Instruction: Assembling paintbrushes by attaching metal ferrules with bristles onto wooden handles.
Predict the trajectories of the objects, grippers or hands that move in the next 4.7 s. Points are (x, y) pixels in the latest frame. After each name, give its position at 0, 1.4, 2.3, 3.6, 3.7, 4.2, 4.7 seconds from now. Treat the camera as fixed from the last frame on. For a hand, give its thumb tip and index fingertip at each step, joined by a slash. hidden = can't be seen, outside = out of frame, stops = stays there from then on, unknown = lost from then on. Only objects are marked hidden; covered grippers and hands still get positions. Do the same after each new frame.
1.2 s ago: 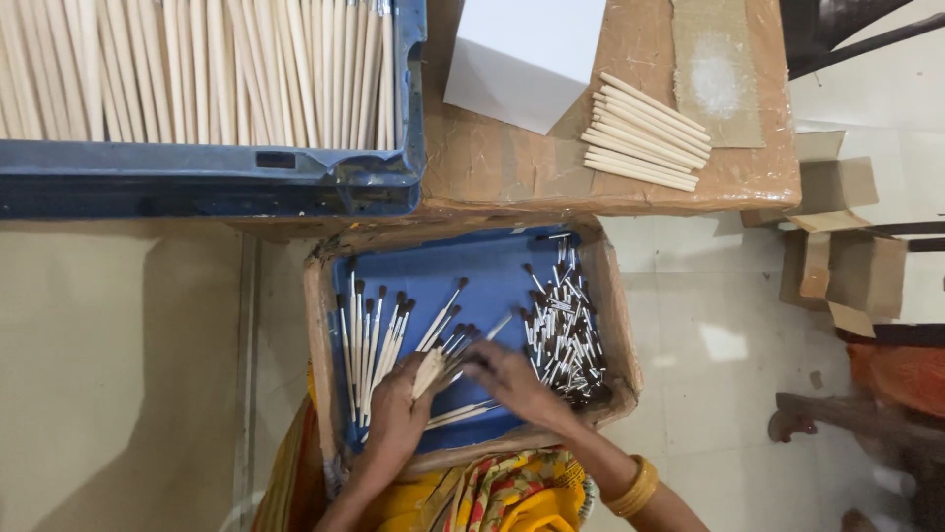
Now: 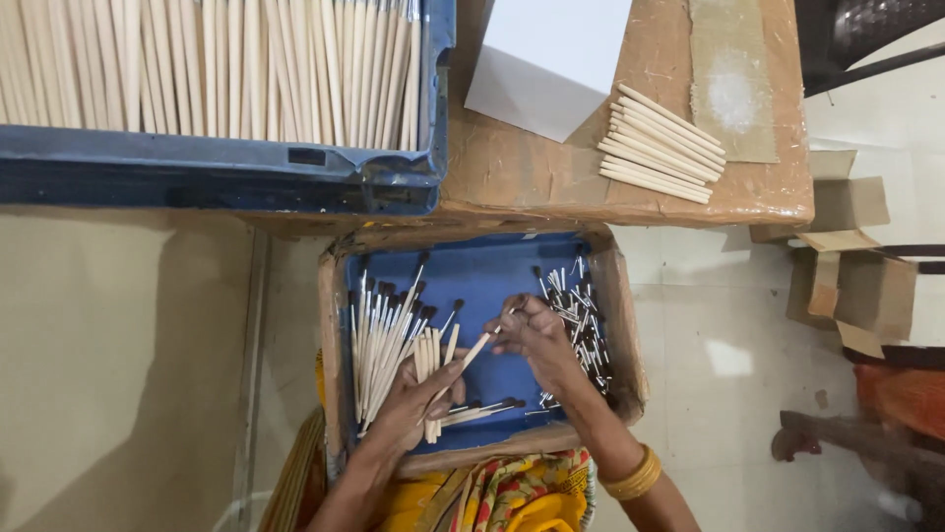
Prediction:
bunch of wooden handles: (430, 378) (432, 390) (423, 388) (449, 378) (451, 370) (424, 380) (442, 380)
wooden paintbrush handle: hidden hidden hidden (488, 367) (489, 361) (471, 395) (471, 395)
metal ferrule with bristles: hidden hidden hidden (524, 328) (521, 331) (501, 367) (501, 367)
left hand: (455, 365)/(467, 356) (458, 374)/(463, 362) (426, 395)/(433, 362) (477, 370)/(485, 372) (481, 373)/(485, 368) (434, 391)/(439, 384) (468, 374)/(482, 368)
right hand: (506, 315)/(503, 311) (512, 320)/(506, 321) (538, 293)/(552, 288) (520, 323)/(517, 329) (513, 328)/(512, 334) (531, 282)/(528, 266) (519, 324)/(512, 326)

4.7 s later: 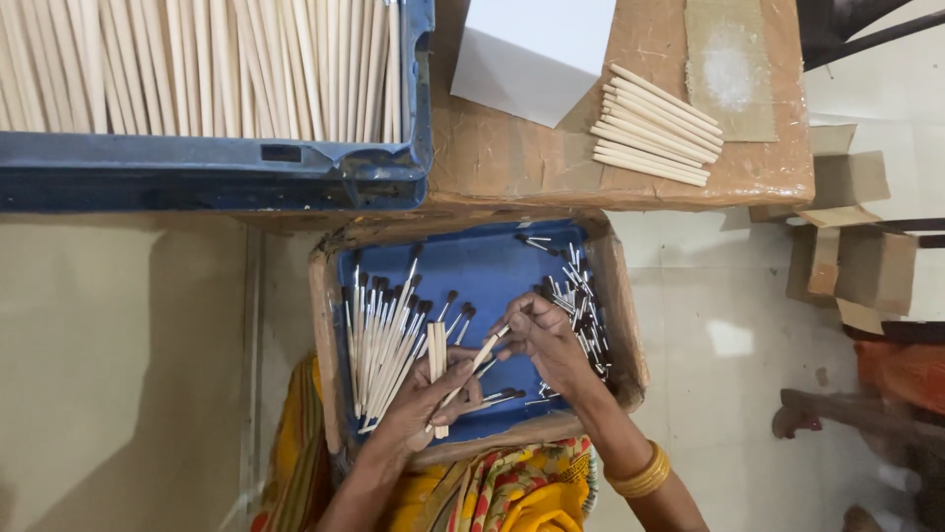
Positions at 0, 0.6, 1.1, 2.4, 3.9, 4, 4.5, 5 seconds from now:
bunch of wooden handles: (439, 372) (425, 375) (440, 364) (433, 367) (404, 377) (409, 378) (450, 363) (458, 357)
wooden paintbrush handle: hidden hidden hidden hidden hidden hidden (465, 366) (484, 356)
left hand: (464, 365)/(478, 359) (431, 383)/(433, 371) (450, 372)/(460, 358) (441, 373)/(443, 356) (422, 379)/(431, 369) (420, 389)/(427, 380) (461, 368)/(476, 350) (477, 361)/(485, 356)
right hand: (514, 314)/(507, 316) (513, 288)/(517, 271) (533, 269)/(533, 253) (510, 284)/(513, 276) (561, 260)/(571, 249) (567, 261)/(570, 250) (543, 273)/(541, 268) (513, 319)/(511, 322)

